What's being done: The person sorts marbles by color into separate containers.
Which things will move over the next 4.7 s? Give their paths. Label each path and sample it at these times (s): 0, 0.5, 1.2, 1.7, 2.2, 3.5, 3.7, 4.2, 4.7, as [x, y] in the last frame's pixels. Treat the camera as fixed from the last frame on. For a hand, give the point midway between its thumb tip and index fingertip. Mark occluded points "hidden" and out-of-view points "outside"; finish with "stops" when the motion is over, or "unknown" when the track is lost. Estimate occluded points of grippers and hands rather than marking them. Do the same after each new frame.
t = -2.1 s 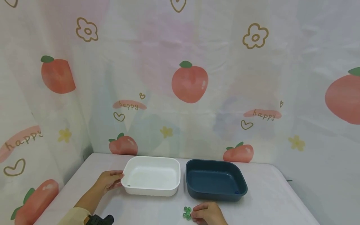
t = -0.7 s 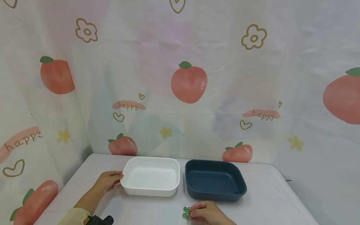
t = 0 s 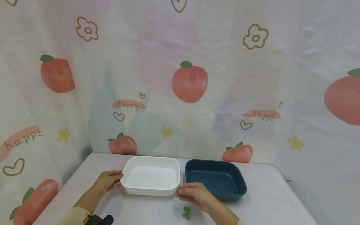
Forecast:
green glass marble: [178, 192] [172, 182] [170, 184] [131, 180] stops
right hand: [184, 189] [180, 178] [178, 179] [179, 182] [189, 195] [196, 205] stops

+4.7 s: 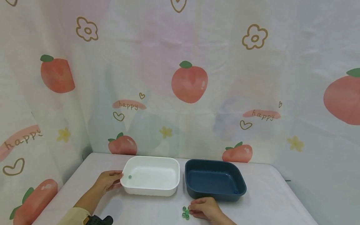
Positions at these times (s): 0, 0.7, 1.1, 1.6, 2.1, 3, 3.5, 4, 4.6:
green glass marble: [189, 208] [187, 206] [181, 199] [174, 186] [173, 185] hidden hidden [128, 185] [128, 185]
right hand: [196, 205] [195, 203] [188, 193] [182, 180] [180, 181] [180, 183] [190, 192] [198, 204] [194, 208]

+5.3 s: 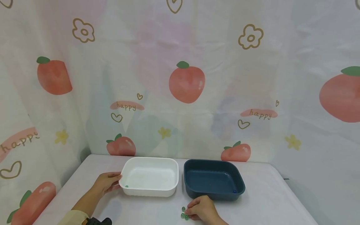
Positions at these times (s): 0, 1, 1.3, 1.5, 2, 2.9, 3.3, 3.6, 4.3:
green glass marble: [186, 212] [187, 208] [184, 203] [181, 199] [177, 188] [173, 183] [173, 183] [166, 189] [166, 189]
right hand: [193, 209] [194, 205] [190, 200] [188, 196] [184, 182] [180, 177] [180, 178] [179, 179] [180, 185]

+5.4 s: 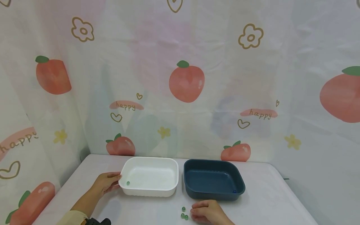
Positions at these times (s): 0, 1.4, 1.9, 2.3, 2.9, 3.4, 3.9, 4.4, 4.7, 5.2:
green glass marble: [186, 218] [186, 217] [186, 217] [186, 217] [186, 218] [186, 217] [187, 217] [186, 216] [183, 212] [176, 200]
right hand: [198, 208] [195, 211] [194, 212] [194, 212] [193, 213] [193, 213] [195, 212] [193, 211] [190, 209] [183, 196]

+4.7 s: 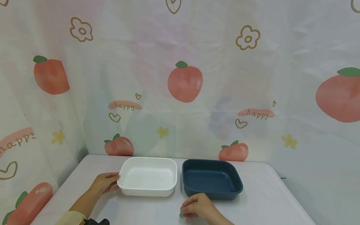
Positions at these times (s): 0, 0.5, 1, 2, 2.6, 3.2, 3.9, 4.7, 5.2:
green glass marble: [182, 210] [175, 197] [171, 185] [168, 181] [150, 179] stops
right hand: [189, 208] [182, 195] [178, 184] [176, 180] [177, 185] [187, 195] [192, 202] [191, 204] [189, 204]

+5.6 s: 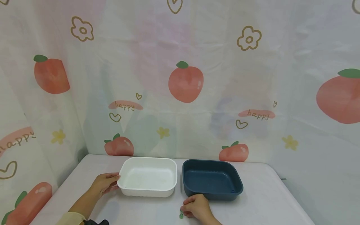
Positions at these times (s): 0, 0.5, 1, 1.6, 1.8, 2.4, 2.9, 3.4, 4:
green glass marble: [182, 210] [182, 210] [183, 210] [182, 206] [179, 201] [172, 185] [170, 183] [165, 188] hidden
right hand: [188, 206] [189, 206] [190, 206] [188, 202] [186, 197] [180, 179] [177, 179] [176, 178] [181, 193]

